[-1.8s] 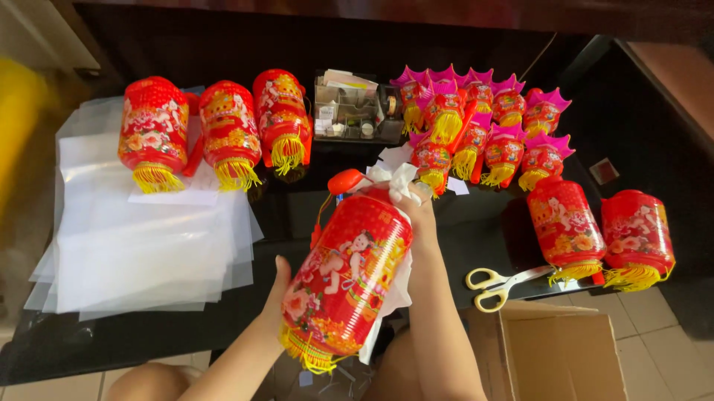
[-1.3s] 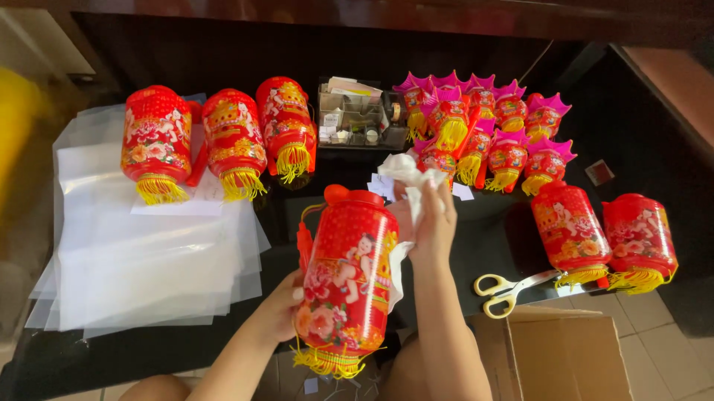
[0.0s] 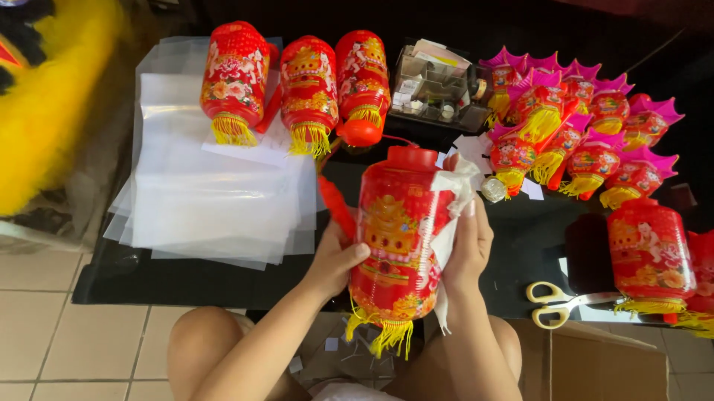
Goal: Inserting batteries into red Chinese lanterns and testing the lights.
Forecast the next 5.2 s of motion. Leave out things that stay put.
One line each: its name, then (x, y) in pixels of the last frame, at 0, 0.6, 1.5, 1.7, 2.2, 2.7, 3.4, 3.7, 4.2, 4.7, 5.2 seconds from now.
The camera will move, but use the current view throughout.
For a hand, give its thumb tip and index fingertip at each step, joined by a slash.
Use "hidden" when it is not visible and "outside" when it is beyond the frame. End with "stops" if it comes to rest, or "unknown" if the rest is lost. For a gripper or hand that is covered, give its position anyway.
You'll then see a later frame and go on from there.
red lantern with yellow tassel: (397, 239) (387, 252) (408, 234) (409, 222) (412, 243) (413, 244) (399, 228) (401, 227) (413, 230) (365, 194) (352, 216)
red lantern handle tube: (337, 207) (347, 216) (368, 251) (366, 249) (356, 284) (361, 288) (351, 275) (360, 269) (384, 290) (297, 213) (287, 197)
white wipe cloth: (455, 217) (412, 223) (429, 280) (426, 274) (474, 296) (446, 312) (487, 310) (481, 371) (432, 271) (382, 292) (401, 331)
left hand: (374, 246)/(370, 222) (401, 261)/(375, 211) (403, 284)/(363, 240) (402, 265)/(361, 235) (394, 291)/(365, 248) (402, 276)/(360, 259) (385, 277)/(363, 237) (391, 270)/(370, 227) (388, 265)/(369, 258) (359, 257)/(337, 221) (319, 227)/(331, 190)
right hand: (466, 207)/(459, 177) (422, 222)/(405, 192) (464, 212)/(446, 190) (466, 209)/(458, 236) (493, 266)/(546, 205) (463, 254)/(465, 249) (583, 279)/(584, 292) (453, 364)/(442, 340) (426, 258)/(417, 243) (382, 308)/(368, 238) (397, 244)/(388, 223)

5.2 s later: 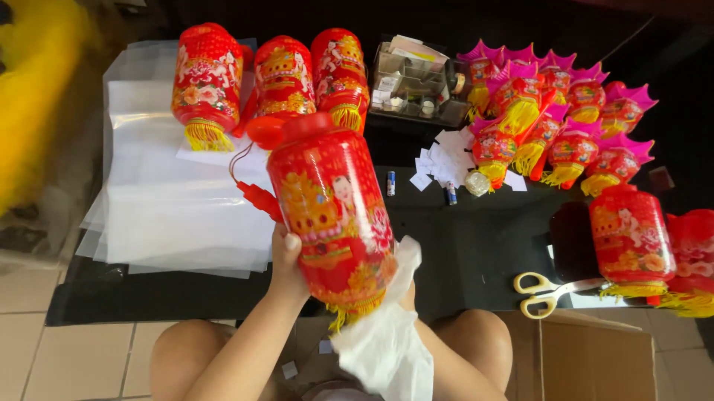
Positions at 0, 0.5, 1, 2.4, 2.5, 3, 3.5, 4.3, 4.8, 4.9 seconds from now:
red lantern with yellow tassel: (332, 217) (302, 198) (332, 219) (334, 224) (339, 229) (377, 273) (361, 274) stops
red lantern handle tube: (262, 202) (262, 190) (293, 198) (334, 206) (343, 210) (363, 234) stops
white wipe cloth: (385, 334) (513, 254) (522, 263) stops
left hand: (298, 231)/(310, 191) (271, 183)/(308, 170) (347, 207)/(323, 192) (333, 207)/(346, 211) (346, 215)/(353, 218) (372, 246)/(357, 239) (371, 240)/(362, 236) (365, 229)/(366, 236) (362, 221)/(366, 242) (361, 219)/(366, 246)
right hand: (380, 243)/(371, 221) (593, 212)/(596, 205) (478, 192)/(471, 173) (387, 206)/(392, 193) (386, 202)/(388, 194) (370, 206)/(374, 216) (390, 198)/(377, 199) (396, 198)/(378, 188) stops

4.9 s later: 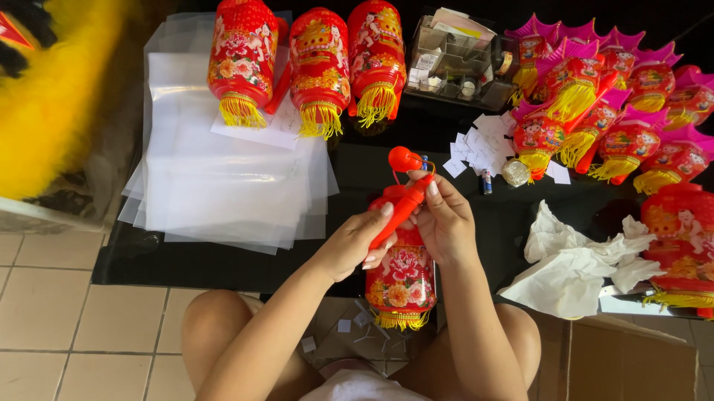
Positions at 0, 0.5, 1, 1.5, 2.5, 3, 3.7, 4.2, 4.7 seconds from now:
red lantern with yellow tassel: (400, 267) (400, 268) (406, 256) (409, 222) stops
red lantern handle tube: (393, 221) (395, 218) (365, 208) (384, 214) (402, 247) (394, 252) (395, 233) (402, 231) (402, 227)
blue and white AA battery: (425, 164) (425, 164) (425, 164) (424, 160) (467, 220) (475, 218) (433, 232) (457, 225) (461, 220)
left hand: (393, 205)/(397, 233) (403, 214)/(402, 225) (359, 186)/(368, 228) (396, 214)/(404, 211) (402, 248)/(411, 229) (401, 254)/(405, 238) (402, 242)/(409, 217) stops
right hand: (430, 185)/(410, 172) (431, 186)/(414, 175) (435, 180)/(426, 174) (413, 161)/(429, 156) (475, 231)/(480, 184) (480, 231)/(492, 185) (437, 246)/(452, 238) (446, 235)/(449, 223) (447, 229)/(469, 204)

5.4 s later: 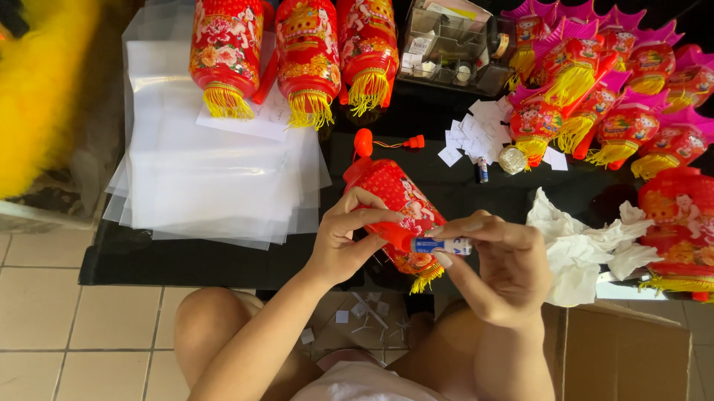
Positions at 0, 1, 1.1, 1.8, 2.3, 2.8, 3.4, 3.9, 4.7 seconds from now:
red lantern handle tube: (392, 234) (391, 226) (388, 222) (387, 224) (395, 244) (393, 238) (394, 231) (390, 227) (385, 219)
blue and white AA battery: (441, 245) (411, 231) hidden hidden hidden hidden hidden hidden hidden
blue and white AA battery: (482, 172) (482, 172) (482, 172) (486, 166) (468, 182) (457, 221) (427, 241) (420, 235) (406, 217)
left hand: (394, 235)/(400, 216) (393, 229)/(398, 206) (393, 229)/(396, 204) (393, 232)/(396, 210) (401, 246)/(406, 229) (399, 240)/(405, 224) (399, 238)/(405, 215) (396, 234)/(405, 212) (402, 231)/(405, 200)
right hand: (435, 260)/(472, 235) (399, 259)/(419, 200) (437, 245)/(462, 191) (478, 174)/(491, 162) (460, 193)/(468, 179) (451, 237)/(457, 215) (424, 253)/(426, 246) (417, 244)/(420, 237) (404, 241)/(428, 182)

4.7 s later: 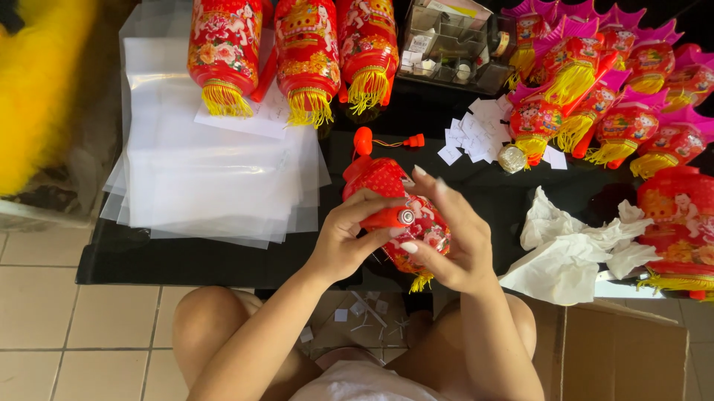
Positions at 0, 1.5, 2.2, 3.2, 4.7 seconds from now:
red lantern with yellow tassel: (404, 214) (404, 214) (431, 243) (397, 259) (373, 261)
red lantern handle tube: (385, 218) (339, 193) (386, 213) (379, 217) (372, 208)
blue and white AA battery: (406, 216) (349, 150) (398, 194) hidden hidden
left hand: (402, 231)/(405, 199) (343, 172)/(357, 171) (384, 215)/(400, 199) (393, 228)/(384, 205) (390, 216)/(382, 196)
right hand: (404, 241)/(429, 182) (420, 161)/(421, 152) (450, 170)/(455, 133) (413, 205)/(416, 181) (403, 194)/(409, 166)

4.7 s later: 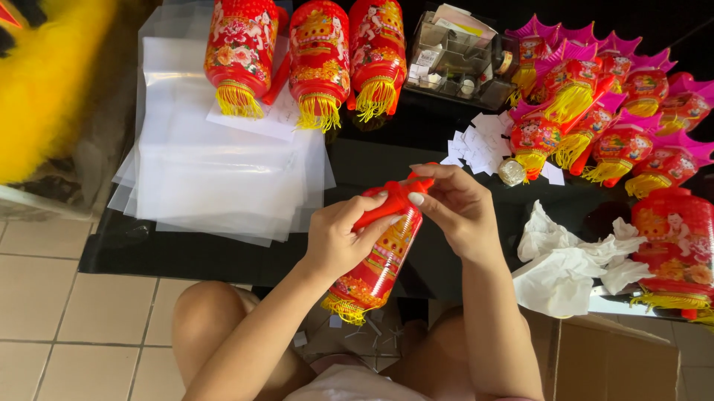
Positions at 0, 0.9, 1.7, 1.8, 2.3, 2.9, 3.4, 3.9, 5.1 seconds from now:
red lantern with yellow tassel: (376, 258) (378, 261) (378, 260) (378, 263) (370, 279) (369, 295) (386, 328) (402, 330) (396, 333)
red lantern handle tube: (377, 208) (381, 212) (382, 212) (383, 215) (380, 212) (382, 209) (381, 208) (385, 210) (392, 222)
left hand: (393, 217)/(387, 198) (394, 219)/(391, 203) (394, 217)/(393, 202) (393, 219)/(393, 205) (389, 217)/(387, 203) (390, 213)/(390, 198) (391, 211)/(389, 196) (395, 214)/(392, 199) (408, 229)/(390, 196)
right hand: (408, 197)/(414, 170) (412, 206)/(417, 191) (412, 204)/(412, 193) (408, 196)/(418, 201) (415, 200)/(414, 201) (414, 204)/(411, 178) (419, 210)/(409, 189) (412, 204)/(406, 191) (416, 208)/(417, 195)

